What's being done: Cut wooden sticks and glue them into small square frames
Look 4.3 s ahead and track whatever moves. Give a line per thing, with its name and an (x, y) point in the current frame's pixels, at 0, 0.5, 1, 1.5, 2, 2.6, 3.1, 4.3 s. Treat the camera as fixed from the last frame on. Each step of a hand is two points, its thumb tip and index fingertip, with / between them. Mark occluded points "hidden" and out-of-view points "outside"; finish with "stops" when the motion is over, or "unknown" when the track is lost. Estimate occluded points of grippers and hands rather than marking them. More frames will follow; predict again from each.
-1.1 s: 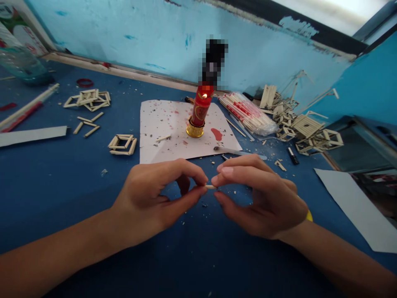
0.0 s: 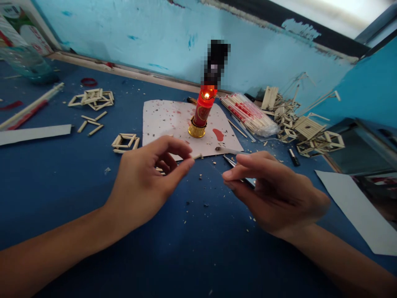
V-shaped pair of glued wooden sticks: (197, 156) (198, 151) (197, 151) (195, 148) (186, 137) (184, 134) (203, 157) (208, 181)
left hand: (193, 160)/(189, 156) (194, 155)/(189, 150) (198, 156)/(192, 151) (195, 154)/(188, 147) (187, 142)/(181, 137) (183, 139)/(178, 134) (203, 163)/(197, 159) (211, 185)/(215, 181)
right hand: (229, 181)/(237, 156) (231, 166)/(225, 157) (223, 156)/(228, 146) (223, 164)/(235, 152) (222, 162)/(234, 150) (224, 158)/(232, 171) (228, 170)/(220, 146) (213, 189)/(215, 183)

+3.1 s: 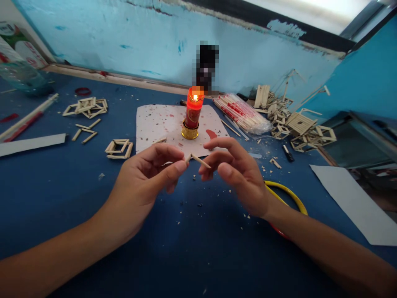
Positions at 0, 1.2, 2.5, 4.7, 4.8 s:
V-shaped pair of glued wooden sticks: (194, 158) (200, 181) (196, 173) (197, 168) (197, 168)
left hand: (191, 164)/(185, 161) (200, 185)/(202, 181) (201, 176)/(199, 174) (164, 159)/(167, 163) (165, 160)/(169, 164)
right hand: (214, 170)/(207, 147) (201, 189)/(202, 182) (205, 178)/(203, 170) unknown

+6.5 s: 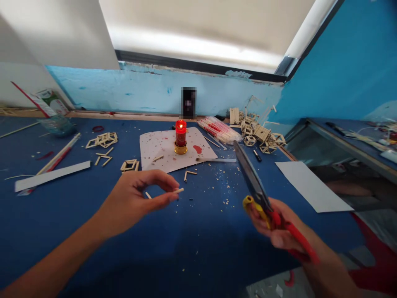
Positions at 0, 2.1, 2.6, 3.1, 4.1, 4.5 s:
red and yellow handled scissors: (265, 207) hidden (223, 277) (222, 275) (257, 225) (249, 214)
short wooden stick: (178, 191) (210, 245) (209, 240) (207, 240) (197, 251) (188, 243)
left hand: (177, 192)/(177, 192) (203, 255)/(208, 272) (202, 255)/(207, 271) (197, 257)/(207, 275) (192, 253)/(199, 261) (191, 245)/(197, 255)

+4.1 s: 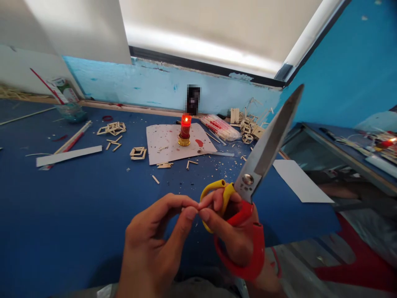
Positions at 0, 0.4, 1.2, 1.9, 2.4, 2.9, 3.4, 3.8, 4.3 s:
red and yellow handled scissors: (246, 187) (241, 182) (268, 182) (231, 210) (227, 219) (223, 228) (219, 237) (220, 239) hidden
short wooden stick: (199, 207) (192, 203) (212, 211) (193, 201) (196, 200) (205, 203) (202, 218) (204, 217) (209, 215)
left hand: (196, 209)/(201, 213) (194, 205)/(199, 210) (203, 220)/(210, 218) (179, 218)/(184, 210) (185, 226)/(188, 212) (192, 222)/(192, 213) (207, 218)/(205, 226) (212, 225)/(208, 230) (215, 223)/(205, 231)
right hand: (200, 209)/(214, 213) (203, 205)/(216, 208) (222, 200)/(237, 205) (235, 244)/(206, 235) unknown

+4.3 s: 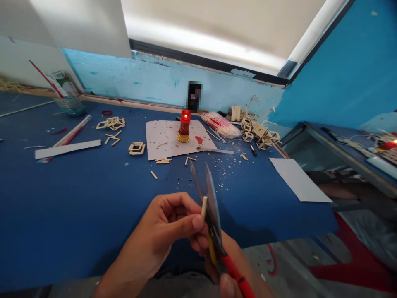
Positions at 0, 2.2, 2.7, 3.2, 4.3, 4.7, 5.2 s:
red and yellow handled scissors: hidden (207, 239) (227, 210) (240, 177) stops
short wooden stick: (204, 209) (193, 215) (187, 214) (172, 184) (201, 149) (203, 150) (206, 151)
left hand: (209, 217)/(199, 225) (199, 226)/(186, 233) (190, 222)/(180, 226) (173, 186)/(173, 189) (188, 161)/(189, 165) (190, 148)/(189, 156) (186, 145)/(190, 142)

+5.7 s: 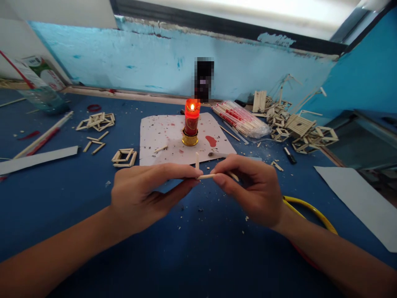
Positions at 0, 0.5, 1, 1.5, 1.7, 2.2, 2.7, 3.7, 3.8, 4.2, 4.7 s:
red and yellow handled scissors: (283, 213) (283, 213) (283, 213) (283, 213) (283, 213) (283, 213) (283, 213) outside outside outside outside
V-shaped pair of glued wooden sticks: (200, 175) (200, 173) (199, 182) (204, 188) (204, 188) (204, 186) (199, 190) hidden hidden hidden hidden
short wooden stick: (233, 176) (233, 178) (231, 161) (212, 174) (210, 174) (208, 177) (208, 180) (215, 232) stops
left hand: (193, 177)/(200, 176) (197, 180)/(196, 162) (203, 175)/(202, 171) (210, 185)/(208, 180) (208, 183)/(206, 180) (212, 185)/(208, 180) (206, 174)/(206, 170) unknown
right hand: (210, 175)/(211, 180) (209, 176)/(210, 180) (224, 166)/(215, 158) (208, 182)/(216, 184) (207, 179)/(214, 182) (204, 183)/(212, 187) (214, 176)/(211, 172) unknown

